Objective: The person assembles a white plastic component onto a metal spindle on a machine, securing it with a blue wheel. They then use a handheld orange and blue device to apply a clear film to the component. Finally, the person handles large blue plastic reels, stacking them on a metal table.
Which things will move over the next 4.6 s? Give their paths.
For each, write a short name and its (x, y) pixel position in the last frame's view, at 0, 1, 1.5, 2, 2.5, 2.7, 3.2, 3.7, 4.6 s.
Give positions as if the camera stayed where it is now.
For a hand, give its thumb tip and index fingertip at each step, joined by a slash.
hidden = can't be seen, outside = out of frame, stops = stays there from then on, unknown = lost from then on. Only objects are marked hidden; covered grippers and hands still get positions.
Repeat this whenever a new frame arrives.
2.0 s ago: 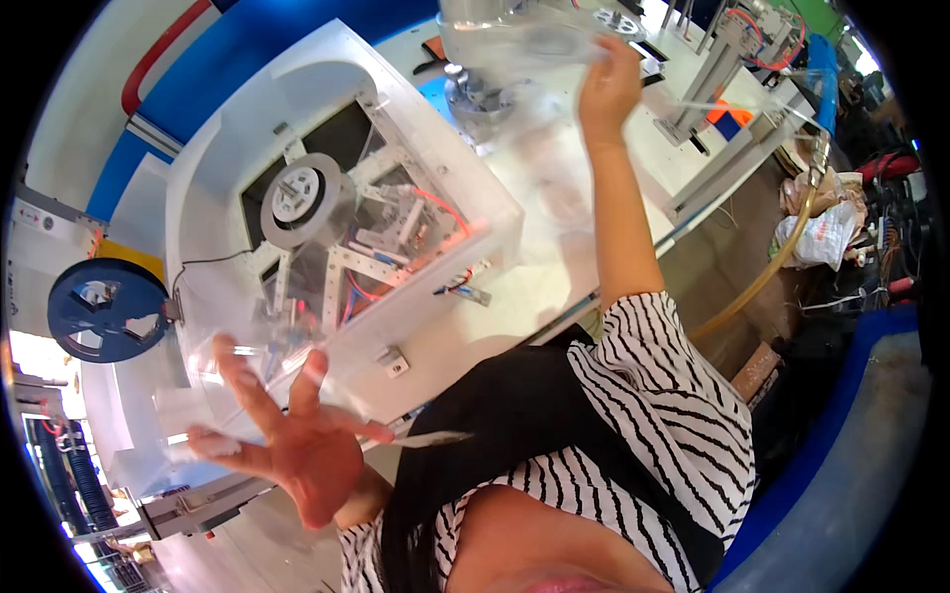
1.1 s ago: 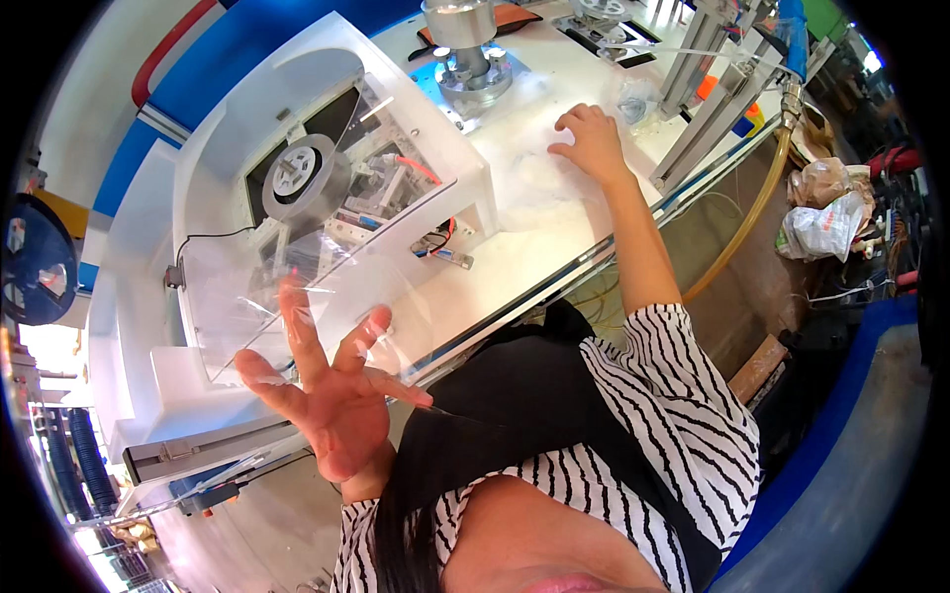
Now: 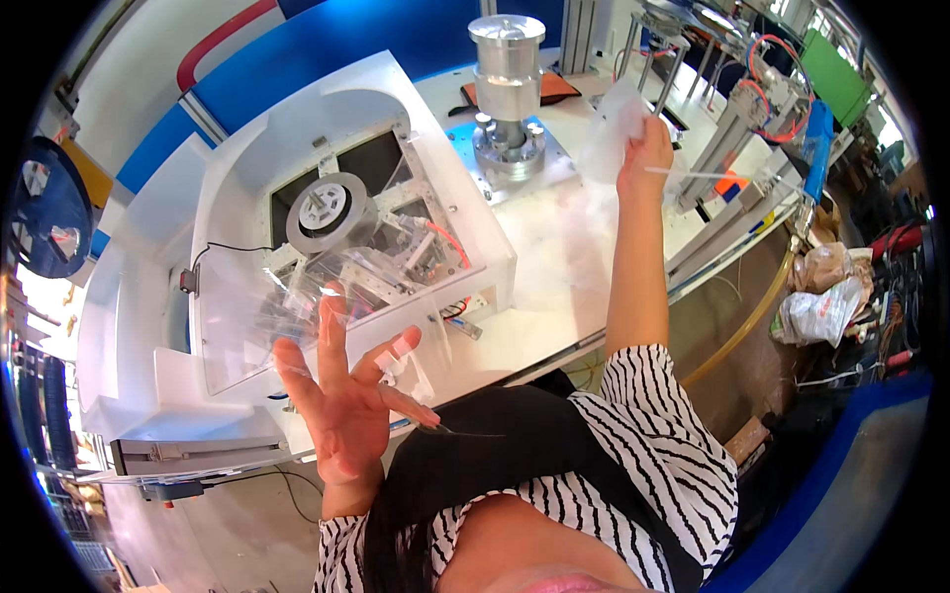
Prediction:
translucent white plastic sheet: (613, 130) (483, 39) (515, 29) stops
strip of clear tape: (327, 296) (327, 259) (407, 10) (450, 1) (527, 82) (546, 114) (551, 118) (533, 133) (574, 166)
left hand: (339, 459)/(266, 321) (336, 413)/(263, 262) (279, 94)/(355, 4) (279, 26)/outside (393, 23)/(450, 18) (386, 10)/outside (561, 186)/(527, 94) (499, 129)/(489, 123) (432, 89)/(438, 102)
right hand: (648, 116)/(641, 111) (503, 34)/(502, 27) (580, 78)/(519, 63) (551, 48)/(483, 50) (584, 176)/(596, 178) (605, 150)/(607, 157) (565, 117)/(588, 128) (544, 131)/(577, 138) (594, 140)/(602, 146)

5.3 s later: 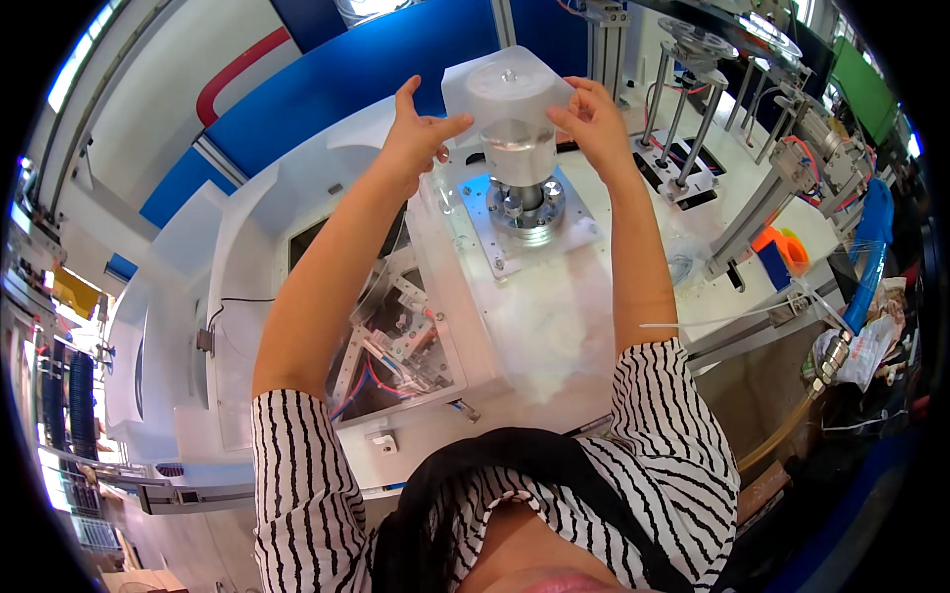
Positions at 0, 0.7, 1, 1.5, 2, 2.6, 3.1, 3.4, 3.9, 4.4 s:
translucent white plastic sheet: (508, 86) (513, 81) (511, 82) (512, 87) (525, 114) (527, 109) (512, 80) (512, 82) (501, 85) (483, 94)
left hand: (476, 116)/(420, 89) (533, 152)/(509, 121) (513, 130)/(503, 130) (512, 146)/(497, 136) (441, 345)/(428, 327) (356, 480)/(345, 454) (350, 473)/(343, 449) (353, 472)/(345, 447) (363, 468)/(358, 444) (360, 463)/(362, 427)
right hand: (551, 110)/(573, 121) (545, 110)/(568, 121) (543, 109)/(561, 117) (557, 112)/(561, 108) (638, 157)/(644, 154) (596, 67)/(579, 62) (585, 58)/(568, 53) (584, 57)/(566, 51) (475, 125)/(480, 88) (483, 121)/(483, 83)

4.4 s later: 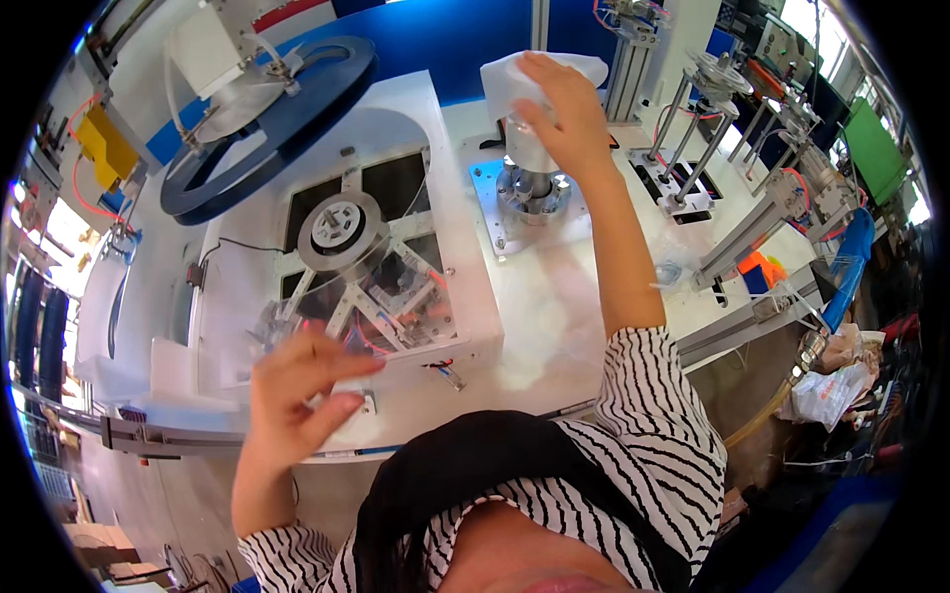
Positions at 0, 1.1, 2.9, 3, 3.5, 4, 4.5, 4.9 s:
strip of clear tape: hidden (510, 135) hidden hidden hidden hidden (501, 70) (499, 70)
left hand: (364, 396)/(370, 360) (485, 128)/(462, 40) (530, 51)/(545, 33) (529, 56)/(540, 33) (533, 61)/(544, 37) (504, 54)/(502, 47) (470, 52)/(468, 53) (496, 50)/(488, 68)
right hand: (525, 101)/(530, 70) (549, 165)/(560, 155) (562, 67)/(554, 56) (550, 63)/(540, 49) (535, 73)/(532, 57) (524, 65)/(519, 64) (524, 70)/(518, 68) (521, 61)/(503, 60)

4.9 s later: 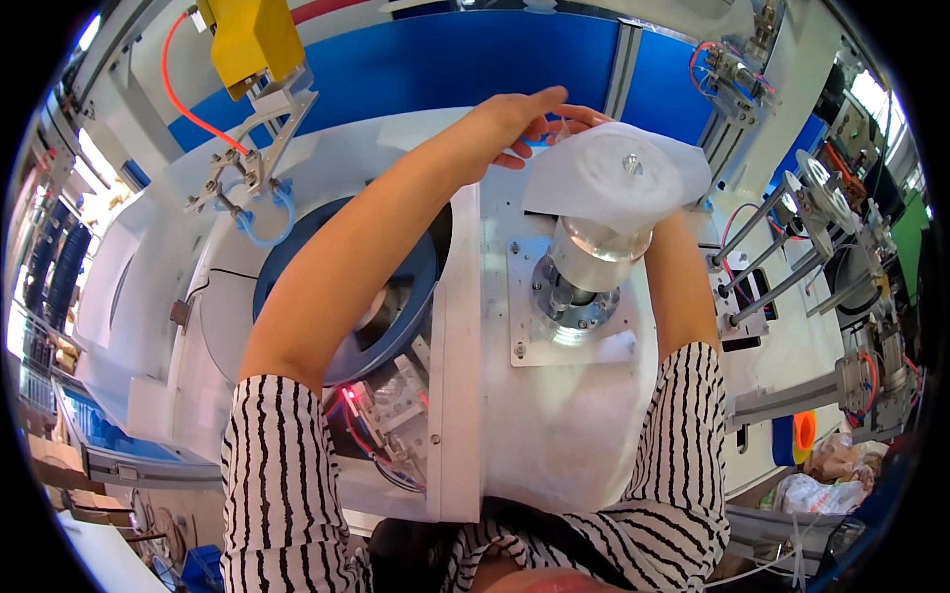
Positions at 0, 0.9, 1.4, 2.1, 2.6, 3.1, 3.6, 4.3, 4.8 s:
strip of clear tape: (560, 130) (532, 120) hidden hidden hidden hidden hidden hidden hidden
left hand: (559, 104)/(546, 126) (521, 106)/(507, 101) (541, 131)/(537, 126) (535, 165)/(547, 152) (568, 173)/(572, 164) (559, 248)/(551, 174) (608, 216)/(601, 165) (555, 267)/(563, 189) outside/(404, 547)
right hand: (590, 123)/(567, 115) (556, 103)/(556, 102) (597, 129)/(587, 119) (617, 150)/(601, 131) (633, 163)/(620, 138) (634, 165)/(618, 149) (671, 131)/(667, 128) (662, 373)/(683, 367) (786, 570)/(801, 555)

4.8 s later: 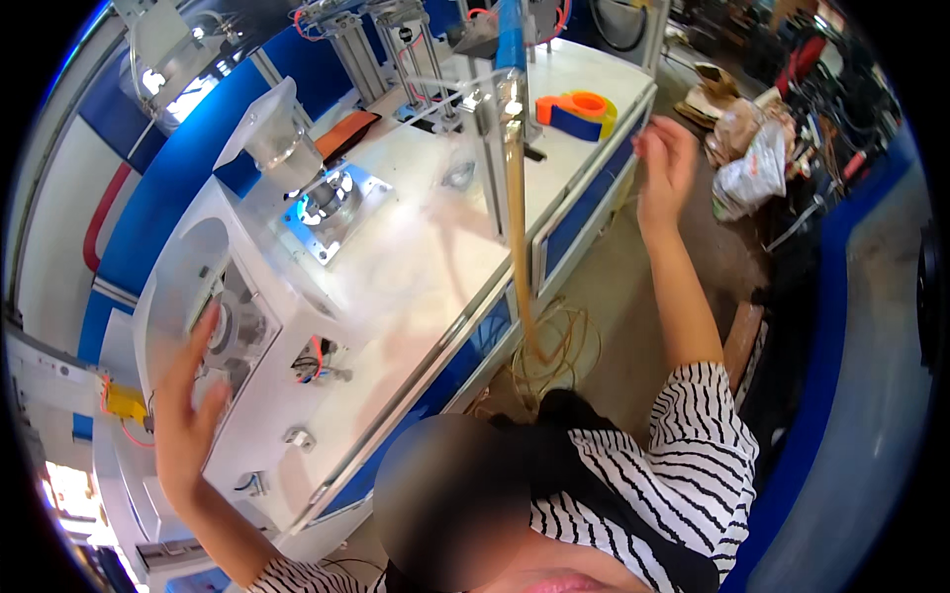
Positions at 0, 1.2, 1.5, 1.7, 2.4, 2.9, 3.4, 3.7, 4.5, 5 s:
orange and blue tape dispenser: (577, 114) (646, 386) (620, 438) (621, 442) (602, 142) (572, 113) stops
strip of clear tape: hidden hidden (570, 462) (551, 482) (613, 391) (405, 358) (261, 268) (256, 219) (259, 172) (254, 182)
left hand: (232, 382)/(211, 315) (617, 411)/(608, 392) (567, 449)/(572, 447) (518, 474)/(525, 472) (632, 414)/(616, 401) (341, 431)/(359, 378) (202, 265)/(232, 257) (180, 170)/(205, 187) (253, 165)/(257, 167) (224, 164)/(250, 168)
right hand: (640, 138)/(648, 122) (687, 408)/(640, 377) (661, 457)/(626, 425) (657, 465)/(636, 421) (603, 169)/(621, 150) (677, 259)/(677, 192) (303, 284)/(308, 277) (319, 195)/(323, 195) (256, 211)/(255, 190) (258, 210)/(256, 189)

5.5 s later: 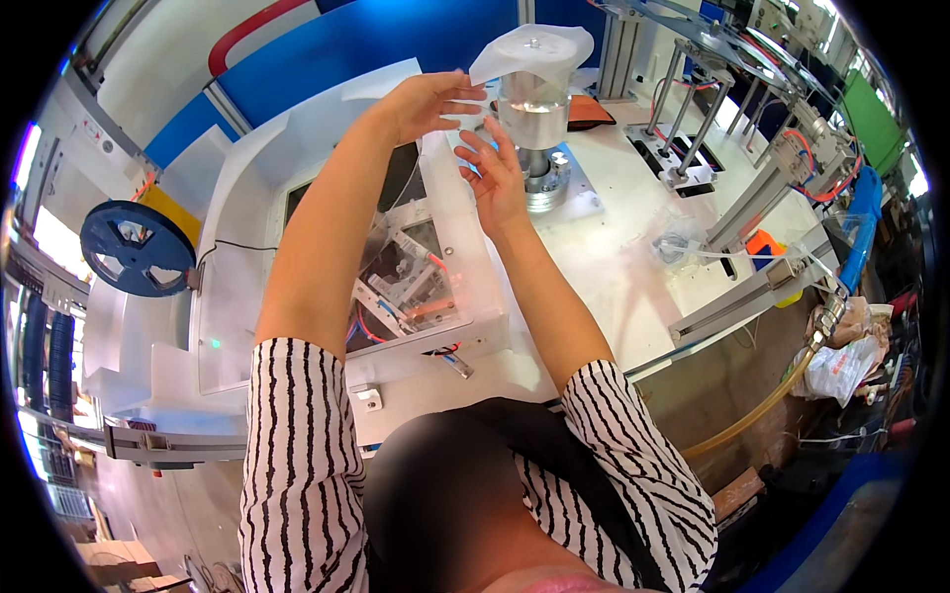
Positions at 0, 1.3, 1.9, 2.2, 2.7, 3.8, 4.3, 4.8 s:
strip of clear tape: (485, 108) (501, 90) (495, 106) (525, 115) (527, 109) (525, 110) (538, 111) (534, 110)
left hand: (463, 64)/(479, 88) (462, 54)/(488, 80) (493, 83)/(492, 86) (500, 88)/(498, 92) (510, 92)/(506, 95) (510, 114)/(497, 110) (530, 115)/(534, 113) (517, 105)/(505, 97)
right hand: (487, 147)/(487, 121) (491, 118)/(488, 108) (476, 131)/(472, 120) (541, 153)/(548, 140) (521, 146)/(538, 117) (533, 126)/(543, 123) stops

